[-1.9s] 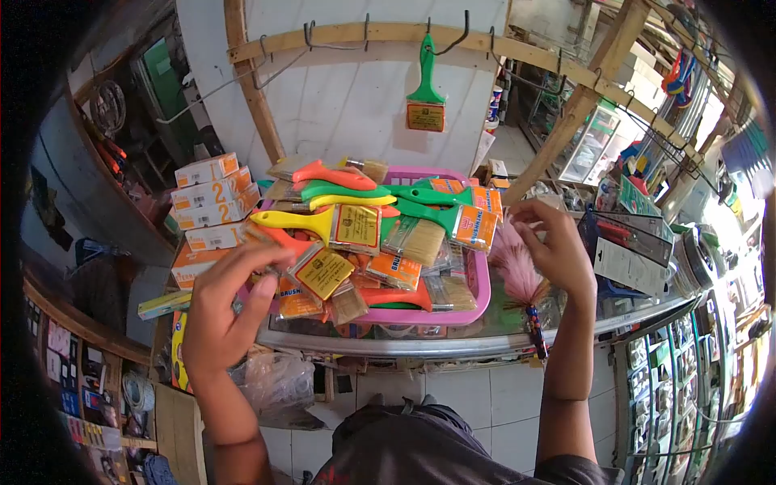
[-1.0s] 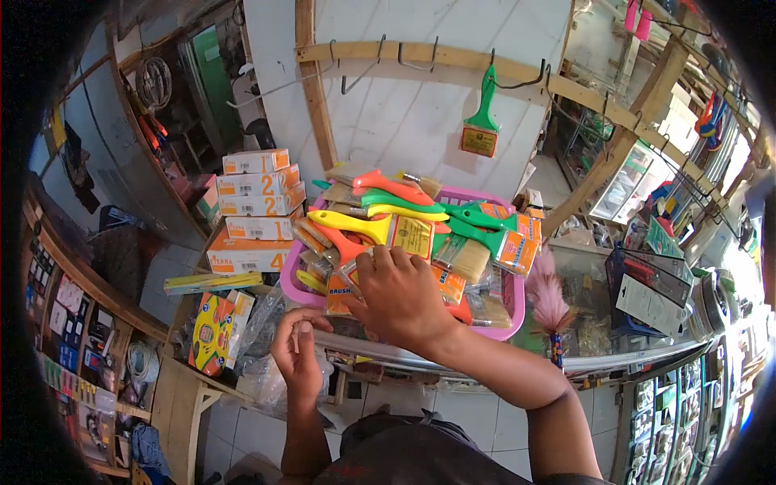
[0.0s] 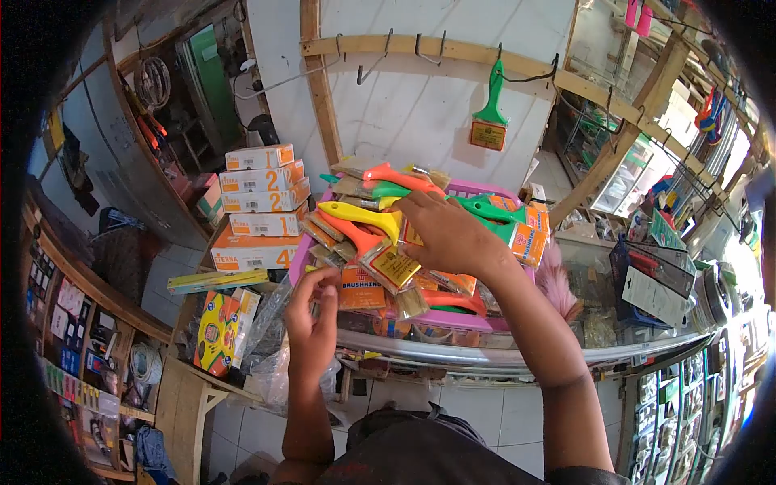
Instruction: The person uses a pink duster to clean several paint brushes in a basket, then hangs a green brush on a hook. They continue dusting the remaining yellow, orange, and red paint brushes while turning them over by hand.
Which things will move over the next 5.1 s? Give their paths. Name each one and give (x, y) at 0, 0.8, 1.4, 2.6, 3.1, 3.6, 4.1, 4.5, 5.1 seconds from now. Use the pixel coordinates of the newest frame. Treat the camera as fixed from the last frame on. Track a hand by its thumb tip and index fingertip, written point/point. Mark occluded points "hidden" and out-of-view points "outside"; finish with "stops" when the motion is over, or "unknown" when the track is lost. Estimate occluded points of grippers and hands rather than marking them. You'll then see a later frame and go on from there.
large yellow paint brush: (388, 224) (404, 236) (411, 250) (434, 261) (445, 250) (428, 263) (428, 266) (434, 265) (440, 273)
pink feather duster: (555, 285) (555, 285) (557, 286) (476, 261) (448, 320) (453, 361) (432, 426) (452, 348) (439, 439)
left hand: (331, 287)/(334, 274) (409, 268)/(412, 233) (415, 273)/(416, 231) (396, 266)/(437, 243) (380, 270)/(431, 237) (366, 276)/(424, 243) (365, 278)/(434, 243) (362, 284)/(432, 253) (370, 286)/(441, 255)
right hand: (407, 249)/(402, 207) (422, 286)/(450, 202) (563, 332)/(578, 324) (514, 356)/(517, 343) (530, 365)/(535, 351) (541, 388)/(548, 369) (532, 410)/(533, 388) (547, 396)/(547, 378) (547, 406)/(544, 387)

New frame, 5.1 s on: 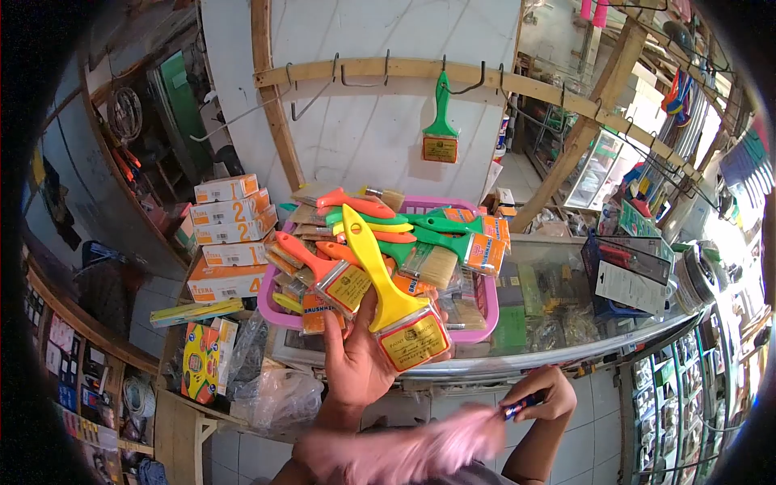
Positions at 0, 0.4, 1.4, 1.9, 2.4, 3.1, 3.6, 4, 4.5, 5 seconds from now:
large yellow paint brush: (388, 293) (391, 297) (398, 294) (395, 286) (390, 280) (385, 304) (392, 303) (393, 308) (387, 313) (382, 316)
pink feather duster: (415, 450) (415, 399) (414, 404) (383, 371) (384, 420) (447, 300) (458, 294) (422, 449) (414, 429) (415, 417)
left hand: (319, 312)/(385, 276) (319, 313)/(388, 278) (329, 313)/(383, 286) (338, 306)/(398, 275) (376, 300)/(389, 261) (352, 298)/(395, 270) (375, 306)/(386, 266) (377, 308)/(382, 264) (367, 320)/(383, 268) (345, 314)/(377, 268)
right hand: (517, 412)/(513, 394) (523, 407)/(521, 390) (517, 409)/(517, 391) (484, 390)/(486, 376) (489, 406)/(490, 390) (504, 396)/(500, 384) (509, 380)/(506, 377) (520, 414)/(514, 387) (520, 416)/(515, 393) (523, 406)/(521, 390)

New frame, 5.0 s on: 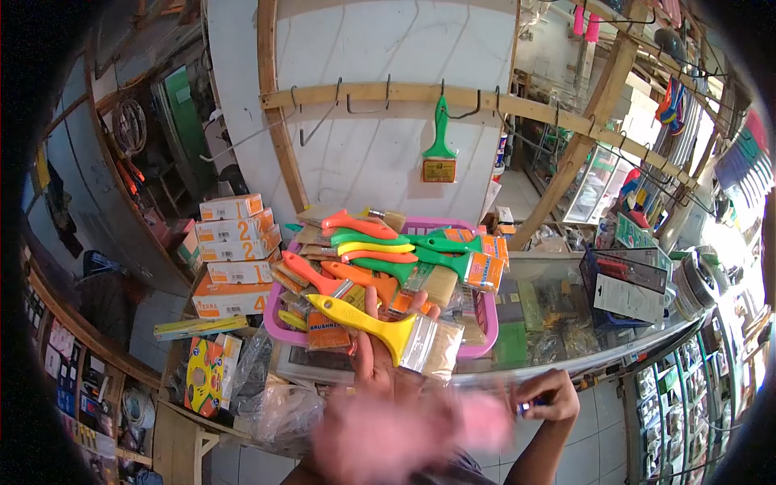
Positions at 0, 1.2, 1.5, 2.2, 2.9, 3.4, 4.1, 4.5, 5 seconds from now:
large yellow paint brush: (387, 331) (395, 319) (396, 316) (398, 308) (402, 315) (396, 321) (395, 324) (404, 310) (404, 313)
pink feather duster: (418, 429) (408, 370) (423, 312) (399, 387) (413, 359) (395, 423) (433, 314) (409, 411) (395, 394)
left hand: (352, 329)/(382, 286) (363, 317)/(385, 287) (372, 308)/(392, 282) (374, 308)/(399, 275) (369, 310)/(398, 273) (371, 319)/(404, 286) (366, 319)/(397, 287) (382, 306)/(415, 278) (374, 309)/(414, 282)
right hand: (523, 416)/(521, 401) (505, 386)/(506, 370) (499, 383)/(501, 366) (505, 393)/(506, 374) (511, 388)/(516, 369) (505, 399)/(505, 379) (509, 387)/(510, 370) (507, 391)/(507, 376) (496, 394)/(495, 383)

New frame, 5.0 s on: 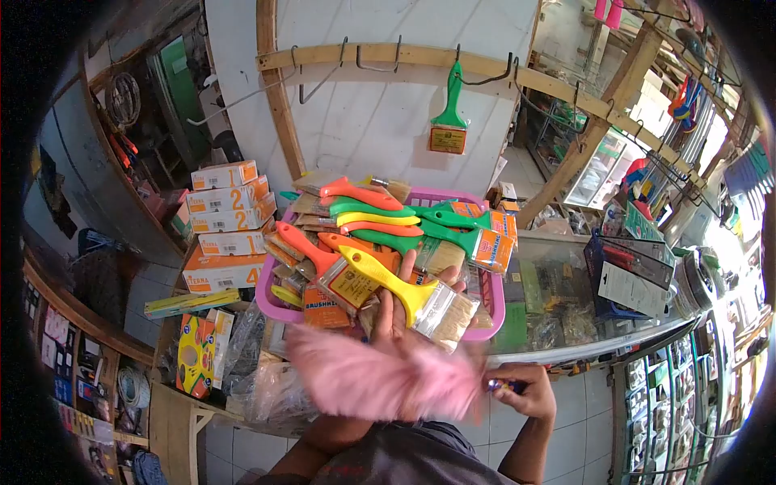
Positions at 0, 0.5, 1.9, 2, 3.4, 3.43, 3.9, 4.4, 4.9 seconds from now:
pink feather duster: (394, 378) (421, 363) (437, 335) (444, 305) (417, 407) (425, 409) (406, 413) (412, 329) (432, 322)
left hand: (377, 288)/(420, 259) (376, 293)/(405, 263) (393, 288)/(426, 265) (381, 287)/(418, 267) (365, 290)/(435, 269) (364, 291)/(431, 269) (367, 295)/(427, 267) (367, 290)/(428, 263) (372, 286)/(417, 269)
right hand: (500, 383)/(499, 370) (520, 381)/(513, 370) (530, 393)/(527, 373) (524, 392)/(525, 371) (533, 401)/(524, 378) (535, 394)/(526, 374) (528, 399)/(517, 380) (525, 384)/(519, 366) (531, 382)/(525, 368)

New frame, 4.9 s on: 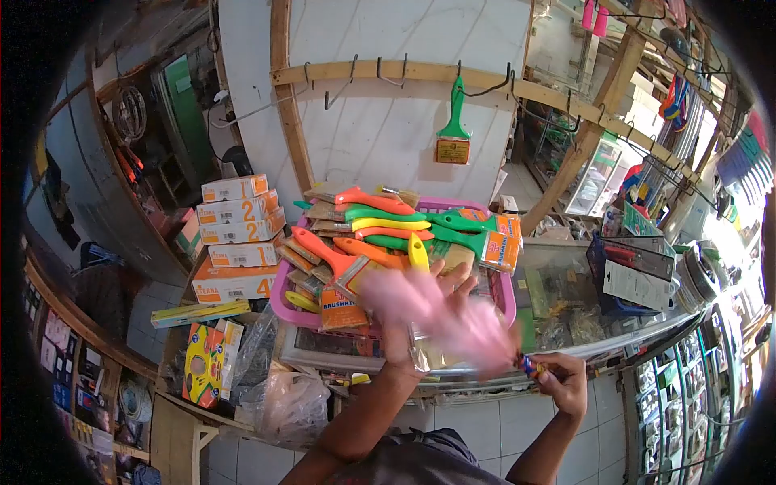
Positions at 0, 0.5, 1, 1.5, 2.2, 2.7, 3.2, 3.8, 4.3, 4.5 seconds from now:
pink feather duster: (446, 320) (446, 323) (462, 311) (461, 311) (474, 458) (463, 461) (453, 444) (447, 374) (451, 384) (465, 436)
left hand: (389, 284)/(431, 267) (395, 283)/(440, 262) (385, 285)/(445, 264) (391, 282)/(448, 263) stops
right hand: (548, 371)/(539, 360) (551, 385)/(540, 370) (551, 372)/(546, 357) (552, 366)/(550, 355) (562, 399)/(554, 382) (557, 413)/(550, 390) (564, 394)/(555, 376) (561, 372)/(554, 357) (565, 366)/(557, 354) (570, 377)/(558, 365)

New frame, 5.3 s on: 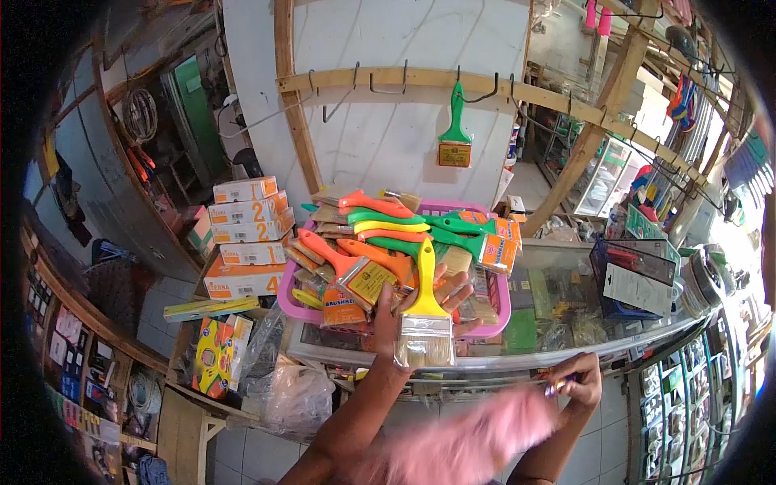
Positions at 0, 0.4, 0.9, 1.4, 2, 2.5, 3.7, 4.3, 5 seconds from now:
pink feather duster: (467, 446) (457, 320) (449, 332) (443, 415) (449, 335) (450, 347) (435, 431) (438, 388) (431, 359)

